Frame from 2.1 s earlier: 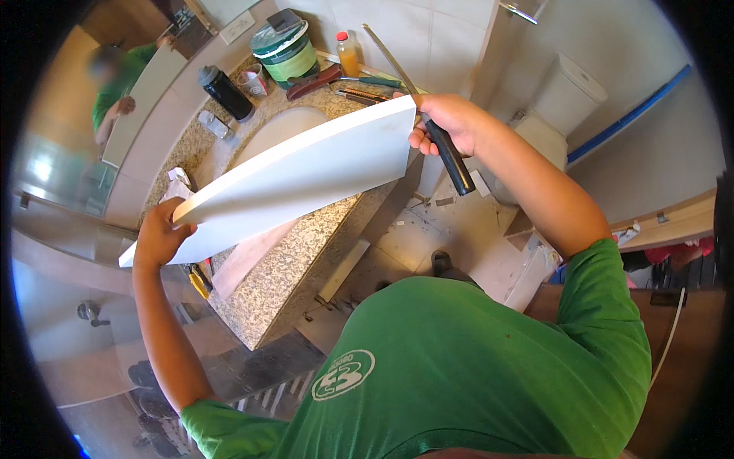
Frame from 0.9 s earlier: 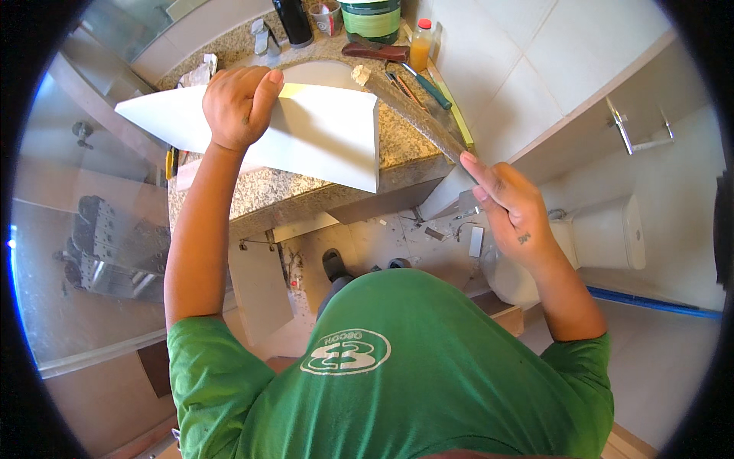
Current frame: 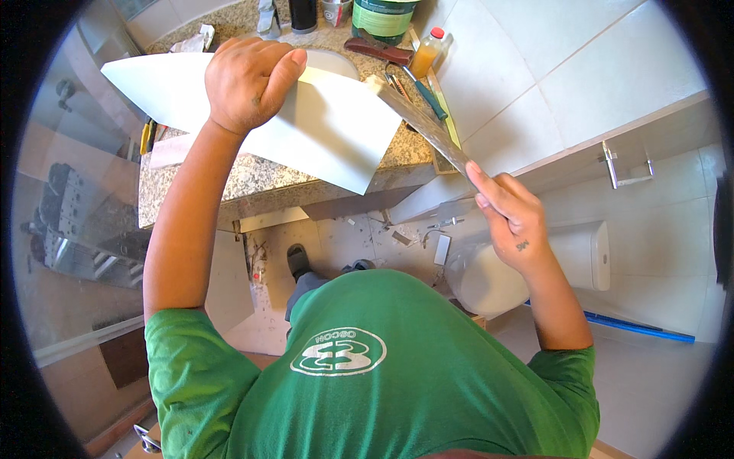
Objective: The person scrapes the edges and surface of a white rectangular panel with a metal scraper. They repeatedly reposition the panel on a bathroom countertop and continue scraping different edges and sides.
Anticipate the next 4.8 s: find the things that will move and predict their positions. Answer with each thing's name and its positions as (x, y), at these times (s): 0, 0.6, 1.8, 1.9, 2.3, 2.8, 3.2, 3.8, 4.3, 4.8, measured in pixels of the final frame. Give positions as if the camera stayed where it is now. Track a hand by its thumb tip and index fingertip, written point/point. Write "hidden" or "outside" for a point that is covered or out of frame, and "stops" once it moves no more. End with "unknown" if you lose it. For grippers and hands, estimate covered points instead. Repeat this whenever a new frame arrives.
white rectangular panel: (259, 129) (263, 127) (267, 118) (267, 120) (267, 121) (260, 128) (247, 97) (244, 103) (246, 103) (221, 99)
metal file scraper with black handle: (456, 158) (437, 143) (412, 98) (429, 123) (414, 93) (431, 97) (481, 150) (433, 132) (454, 124) (481, 159)
left hand: (303, 54)/(288, 64) (299, 54)/(285, 66) (290, 56)/(276, 71) (289, 57)/(277, 71) (289, 58)/(278, 69) (288, 59)/(271, 73) (388, 139)/(383, 98) (382, 143)/(351, 14) (379, 142)/(398, 100) (365, 112)/(358, 91)
right hand: (485, 200)/(468, 160) (467, 190)/(448, 149) (455, 156)/(425, 107) (471, 179)/(445, 130) (461, 157)/(426, 103) (452, 135)/(441, 90) (484, 173)/(472, 145) (470, 158)/(426, 115) (466, 142)/(453, 107) (485, 177)/(480, 179)

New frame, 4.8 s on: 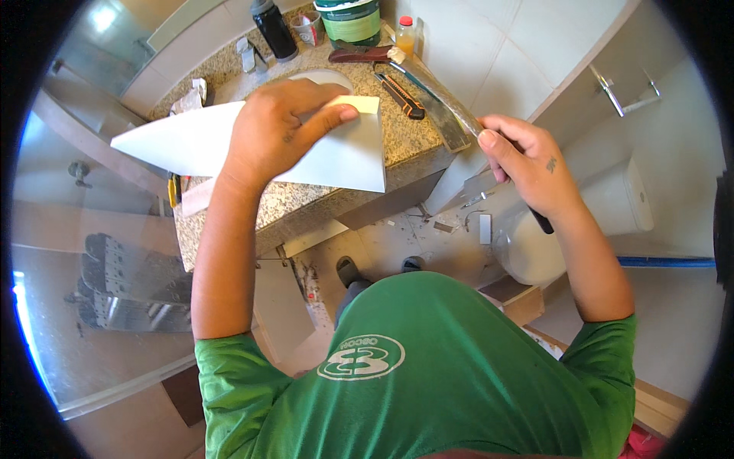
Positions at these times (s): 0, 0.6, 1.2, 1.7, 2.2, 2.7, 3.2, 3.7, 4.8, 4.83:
white rectangular panel: (224, 140) (218, 152) (219, 148) (217, 148) (238, 141) (227, 148) (226, 147) (217, 149) stops
metal file scraper with black handle: (470, 124) (438, 118) (435, 111) (438, 99) (465, 122) (436, 139) (428, 147) (423, 151) (421, 137) (423, 136)
left hand: (348, 114)/(338, 98) (333, 117)/(301, 92) (334, 118)/(301, 94) (340, 119)/(300, 102) (358, 91)/(342, 99) (301, 84)/(291, 111) (300, 90)/(291, 118) (294, 101)/(285, 129) stops
right hand: (479, 139)/(477, 143) (434, 128)/(449, 133) (432, 116)/(455, 127) (436, 105)/(455, 118) (481, 147)/(461, 111) (480, 173)/(428, 126) (459, 172)/(421, 129) (464, 187)/(424, 140) (464, 175)/(424, 126) (466, 176)/(424, 127)

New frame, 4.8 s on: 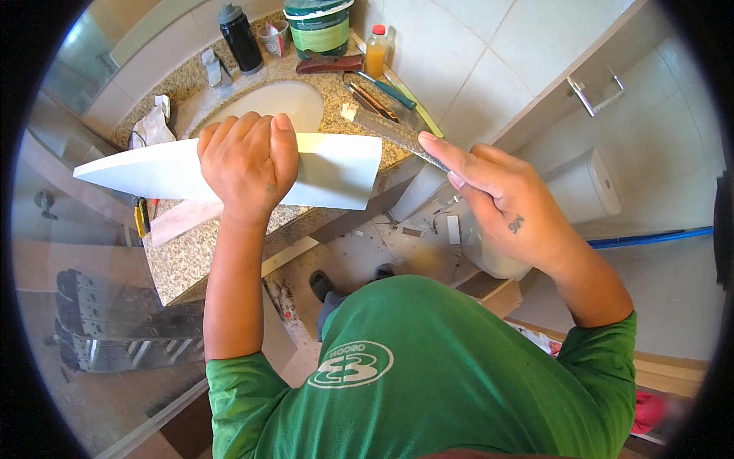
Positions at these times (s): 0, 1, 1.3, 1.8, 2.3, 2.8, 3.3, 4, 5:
white rectangular panel: (195, 172) (194, 173) (194, 176) (192, 171) (237, 168) (232, 169) (191, 170) (192, 173) (191, 179)
metal file scraper with black handle: (424, 151) (395, 126) (410, 167) (407, 158) (389, 162) (389, 162) (400, 145) (425, 169) (408, 168)
left hand: (283, 116)/(274, 142) (277, 116)/(269, 144) (280, 117)/(271, 145) (280, 113)/(270, 139) (365, 193)/(383, 155) (349, 186)/(370, 164) (316, 158)/(281, 129) (325, 161)/(285, 133) (325, 166)/(285, 138)
right hand: (466, 189)/(429, 143) (430, 154)/(390, 116) (450, 201)/(412, 160) (376, 177)/(372, 154) (373, 169)/(351, 168) (369, 170)/(351, 168) (395, 149)/(374, 141) (469, 199)/(419, 154) (443, 192)/(400, 149)

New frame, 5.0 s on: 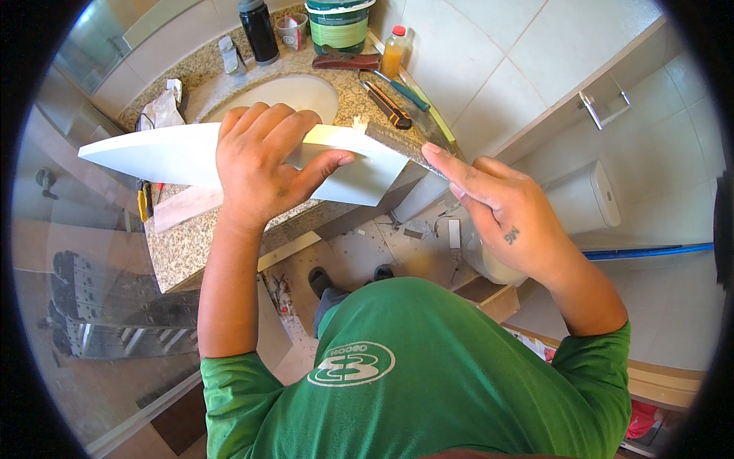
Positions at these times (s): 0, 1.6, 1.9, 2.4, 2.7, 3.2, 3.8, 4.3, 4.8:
white rectangular panel: (211, 158) (211, 158) (210, 160) (277, 210) (284, 214) (271, 216) (280, 213) (263, 214) (251, 213)
metal file scraper with black handle: (431, 165) (443, 144) (440, 134) (411, 213) (437, 255) (421, 223) (424, 276) (406, 239) (414, 231)
left hand: (350, 157)/(312, 126) (347, 160)/(309, 127) (342, 173)/(302, 143) (332, 268)/(284, 235) (330, 271)/(285, 241) (332, 271)/(285, 241) (332, 267)/(290, 238) (336, 265)/(289, 235) (336, 260)/(290, 231)
right hand: (463, 191)/(426, 146) (398, 153)/(407, 131) (412, 127)/(414, 140) (422, 252)/(394, 232) (445, 279)/(413, 267) (431, 256)/(396, 237) (427, 283)/(388, 254) (404, 261)/(377, 243) (406, 257)/(387, 243)

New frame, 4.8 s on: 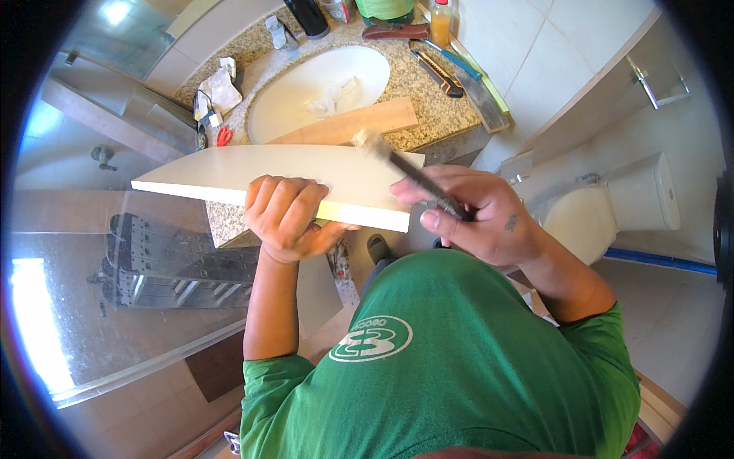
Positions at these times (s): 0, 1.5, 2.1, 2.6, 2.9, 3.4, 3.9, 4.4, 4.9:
white rectangular panel: (280, 170) (263, 167) (272, 187) (155, 171) (181, 107) (304, 126) (320, 120) (330, 140) (334, 145)
metal file scraper with black handle: (436, 193) (436, 161) (422, 169) (405, 87) (377, 54) (446, 133) (428, 149) (407, 185) (406, 189)
left hand: (363, 218)/(319, 188) (196, 173)/(193, 168) (203, 185)/(206, 176) (102, 250)/(81, 207) (111, 285)/(88, 213) (195, 188)/(201, 150) (233, 85)/(250, 95) (289, 77)/(292, 90) (311, 82)/(308, 95)
right hand: (427, 219)/(406, 202) (413, 146)/(415, 157) (403, 161)/(402, 171) (374, 78)/(374, 88) (351, 7)/(326, 30) (417, 117)/(415, 124) (409, 135)/(403, 145) (397, 166)/(392, 175) (396, 175)/(389, 180)

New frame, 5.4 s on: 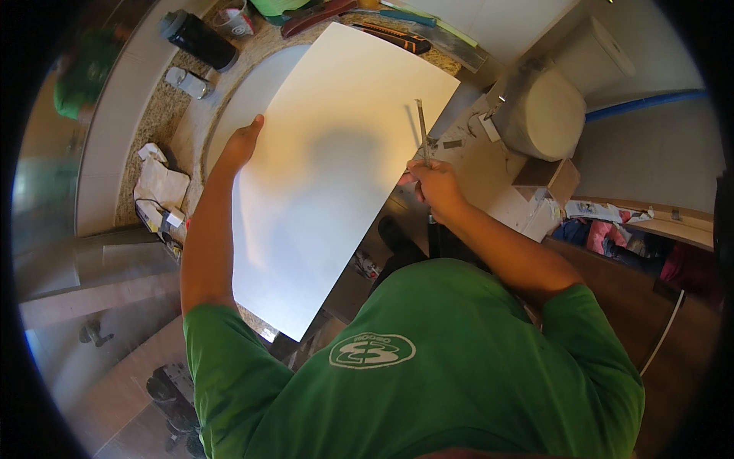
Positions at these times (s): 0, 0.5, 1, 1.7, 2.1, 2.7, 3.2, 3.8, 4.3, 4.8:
white rectangular panel: (323, 166) (319, 167) (311, 187) (298, 199) (309, 187) (315, 180) (314, 176) (315, 155) (317, 143) (326, 145)
metal file scraper with black handle: (428, 166) (432, 163) (446, 159) (443, 153) (445, 158) (442, 168) (439, 163) (493, 181) (513, 187) (476, 120)
left hand: (261, 116)/(260, 131) (263, 113)/(257, 121) (329, 170)/(293, 151) (278, 295)/(254, 306) (229, 254)/(203, 263) (333, 184)/(300, 160) (375, 208)/(387, 170) (413, 128)/(428, 96) (415, 120)/(429, 88) (342, 232)/(368, 189)
right hand: (410, 162)/(407, 169) (412, 150)/(410, 156) (420, 141)/(415, 145) (416, 133)/(411, 136) (417, 135)/(411, 139) (418, 137)/(409, 147) (417, 139)/(408, 152) (482, 157)/(471, 165) (507, 164)/(496, 169) (469, 119)/(462, 93)

